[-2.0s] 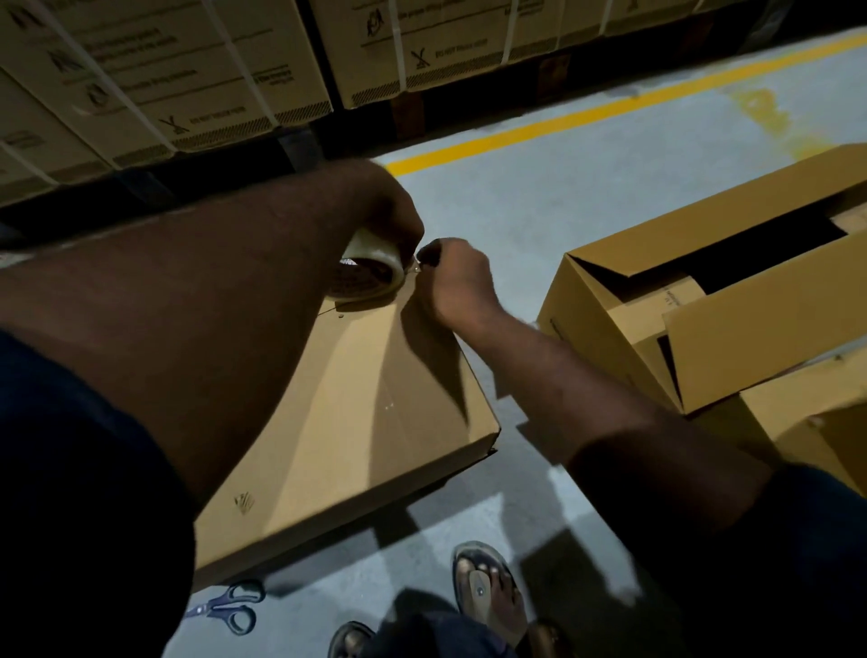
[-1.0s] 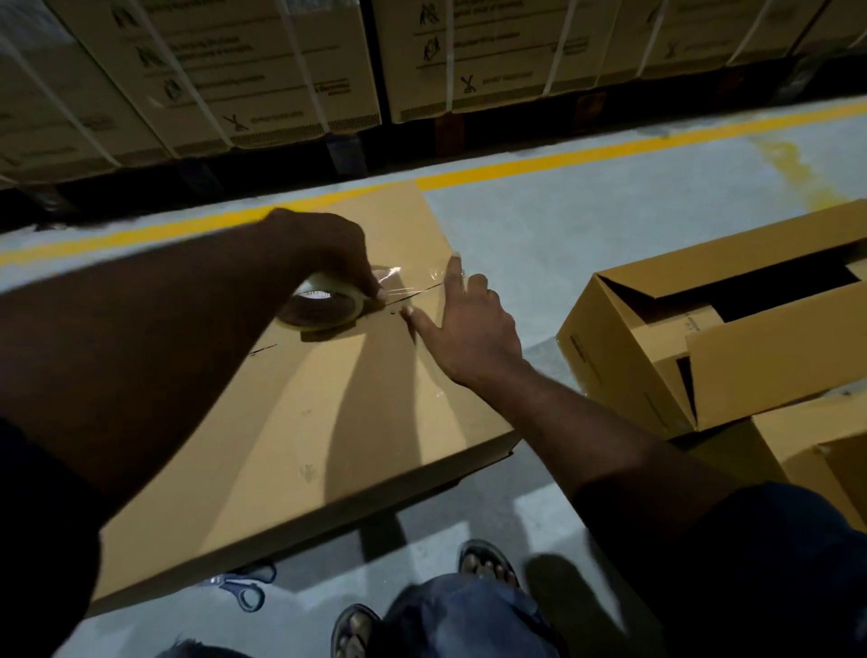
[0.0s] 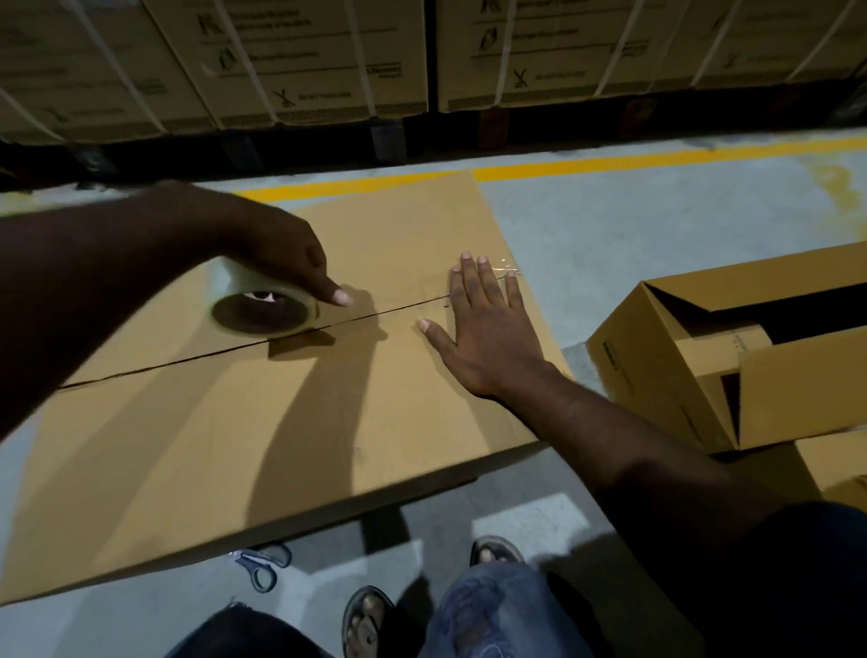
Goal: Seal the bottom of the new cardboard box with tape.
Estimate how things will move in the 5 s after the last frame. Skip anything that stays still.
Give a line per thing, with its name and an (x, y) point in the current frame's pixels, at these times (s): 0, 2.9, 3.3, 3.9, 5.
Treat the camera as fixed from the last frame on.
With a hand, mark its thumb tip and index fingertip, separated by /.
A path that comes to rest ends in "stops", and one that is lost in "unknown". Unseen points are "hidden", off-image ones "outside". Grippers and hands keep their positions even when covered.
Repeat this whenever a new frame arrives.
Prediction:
roll of clear tape: (261, 301) hidden hidden outside outside
right hand: (429, 317)/(461, 264) (221, 402)/(236, 336) (111, 425)/(142, 358) (109, 428)/(142, 355) (22, 468)/(26, 383)

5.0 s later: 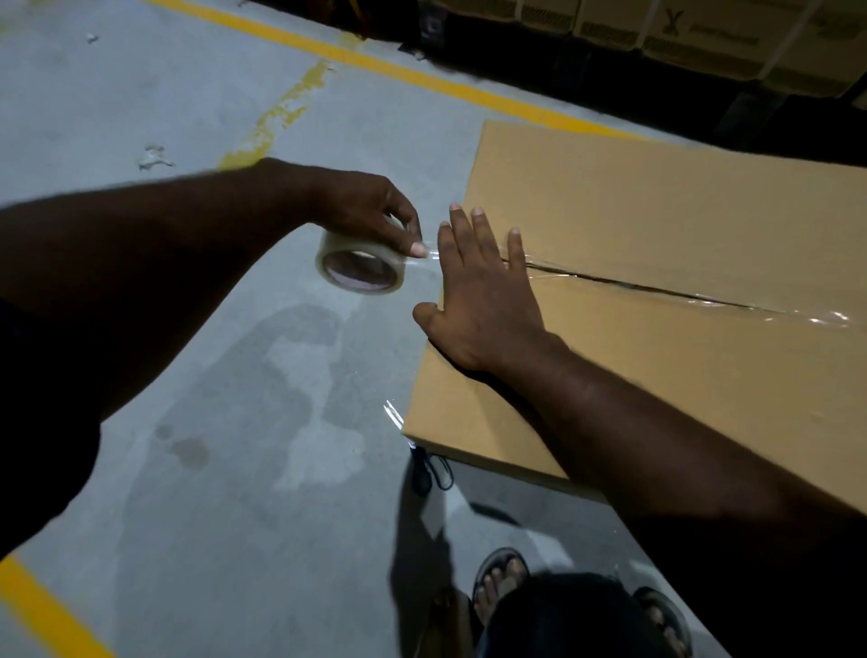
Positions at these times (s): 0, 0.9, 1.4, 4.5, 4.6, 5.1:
roll of clear tape: (360, 263) (325, 278) (329, 282) (328, 270) (313, 264) (309, 279)
blue-handled scissors: (423, 457) (423, 457) (423, 457) (360, 404) (354, 371) (435, 326)
left hand: (425, 251)/(412, 253) (386, 263)/(383, 256) (388, 262)/(383, 260) (388, 238)/(389, 236) (382, 233)/(383, 230) (378, 236)/(375, 235)
right hand: (422, 298)/(446, 222) (403, 271)/(424, 236) (413, 260)/(430, 253) (311, 403)/(310, 416) (305, 400)/(300, 414) (374, 338)/(369, 394)

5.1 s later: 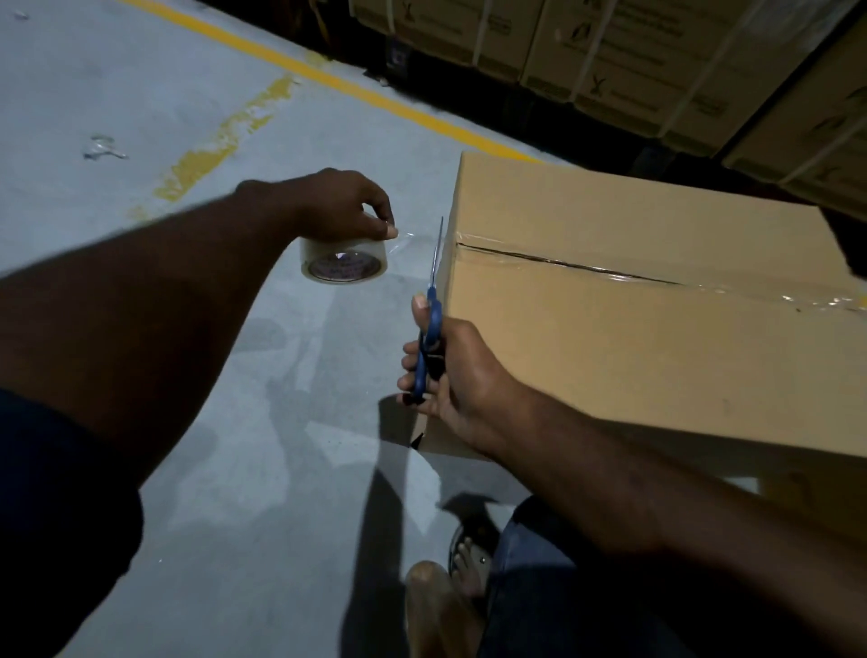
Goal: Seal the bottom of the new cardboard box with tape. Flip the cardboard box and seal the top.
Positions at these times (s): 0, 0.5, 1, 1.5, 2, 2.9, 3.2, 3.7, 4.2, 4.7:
roll of clear tape: (344, 258) (343, 272) (261, 348) (234, 449) (276, 446) (288, 447) stops
blue-handled scissors: (432, 309) (430, 298) (342, 334) (319, 404) (332, 406) (347, 401) stops
large plain cardboard box: (650, 305) (650, 305) (650, 305) (650, 305) (650, 305) (650, 305) (665, 319) (668, 316) (627, 291) (646, 246)
left hand: (398, 228)/(392, 227) (390, 223)/(379, 234) (266, 338)/(265, 330) (264, 439)/(258, 422) (310, 440)/(275, 414) (420, 263)/(424, 234) (507, 268)/(473, 237) (489, 226)/(451, 253) (506, 159)/(490, 145) (503, 136)/(464, 135)
right hand: (412, 301)/(405, 347) (412, 294)/(408, 323) (331, 362)/(350, 374) (327, 415)/(338, 407) (343, 447)/(349, 428) (425, 263)/(424, 282) (524, 361)/(496, 378) (480, 345)/(471, 368) unknown

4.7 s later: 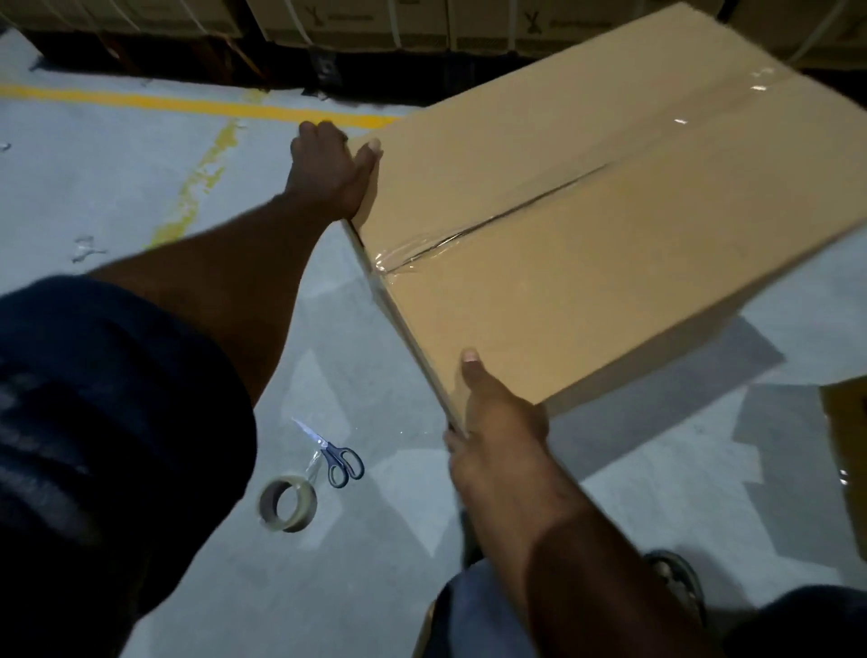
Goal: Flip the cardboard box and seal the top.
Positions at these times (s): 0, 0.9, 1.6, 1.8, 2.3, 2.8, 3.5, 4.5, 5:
roll of clear tape: (287, 503) hidden (283, 498) (282, 500) (282, 498) (309, 430) (404, 365) (499, 269) (499, 267)
blue-handled scissors: (333, 454) (333, 454) (300, 459) (305, 452) (336, 456) stops
large plain cardboard box: (589, 210) (527, 184) (559, 182) stops
left hand: (369, 143)/(335, 152) (371, 295)/(353, 288) (288, 504)/(274, 493) (311, 499)/(288, 483) (298, 477)/(300, 479) (310, 422)/(314, 424) (506, 356)/(467, 343) (590, 270)/(563, 247) unknown
right hand: (458, 346)/(498, 390) (632, 238)/(694, 196) (310, 463)/(301, 448) (322, 470)/(311, 457) (316, 468)/(312, 463) (312, 402)/(316, 403) (712, 288)/(704, 292) (745, 254)/(746, 262) (710, 265)/(713, 275)

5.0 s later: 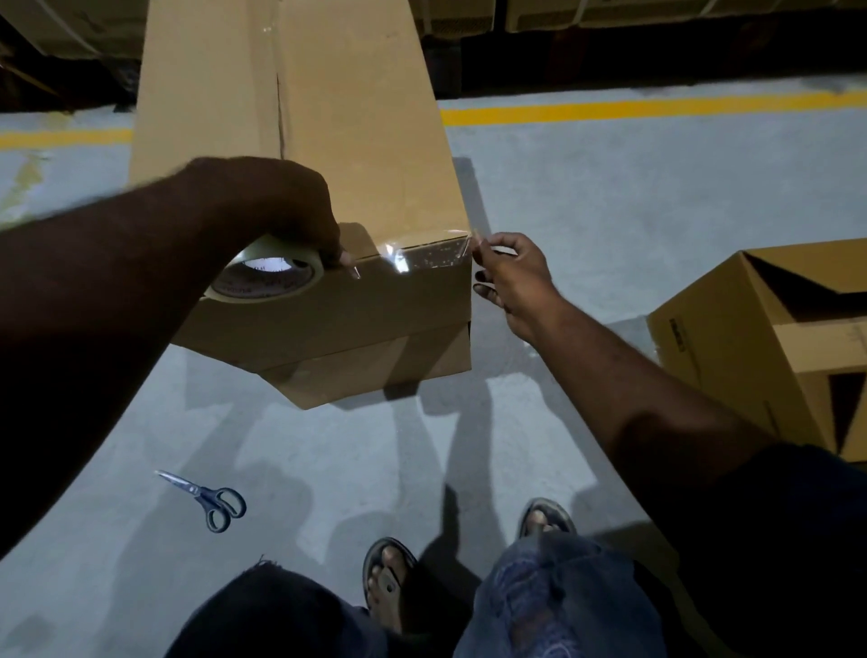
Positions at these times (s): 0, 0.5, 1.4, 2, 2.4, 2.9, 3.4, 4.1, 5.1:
roll of clear tape: (267, 278) (268, 274) (209, 297) (185, 321) (195, 321) (116, 337) (81, 339) (129, 330) outside
right hand: (472, 236)/(483, 243) (475, 227)/(466, 208) (453, 243)/(437, 222) (410, 270)/(414, 229) (338, 268)/(329, 208) (345, 268)/(335, 212) (351, 265)/(344, 210) (252, 285)/(213, 235) (262, 280)/(220, 240)

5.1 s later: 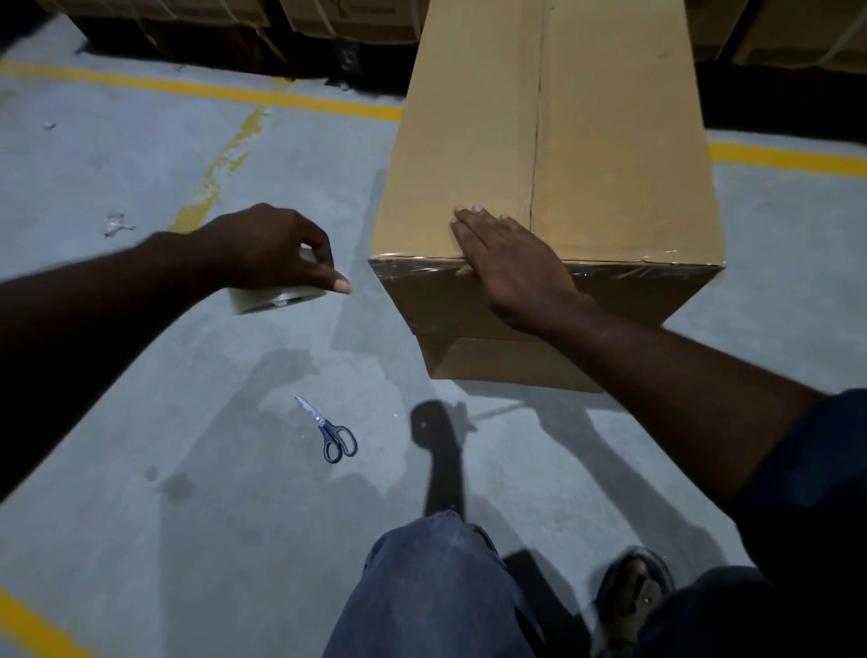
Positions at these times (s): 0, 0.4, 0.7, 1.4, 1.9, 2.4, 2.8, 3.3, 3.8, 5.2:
roll of clear tape: (276, 292) (314, 275) (338, 263) (336, 275) (288, 278) (283, 281) (287, 270) (311, 283) (327, 277) (302, 285)
blue-handled scissors: (328, 430) (328, 430) (328, 430) (328, 430) (328, 430) (328, 430) (328, 430) (328, 430) (323, 426) (441, 435)
left hand: (360, 286)/(327, 279) (377, 274)/(358, 266) (388, 266)/(373, 261) (376, 276)/(370, 267) (338, 275)/(337, 258) (318, 265)/(319, 249) (320, 259)/(326, 245) (325, 263)/(330, 252) (330, 260)/(341, 248) (332, 266)/(328, 257)
right hand: (486, 259)/(462, 216) (469, 263)/(475, 218) (473, 264)/(478, 222) (401, 261)/(385, 236) (377, 267)/(381, 241) (381, 269)/(382, 249) (369, 266)/(376, 232) (328, 411)/(337, 406) (333, 446)/(337, 445) (458, 460)/(463, 452)

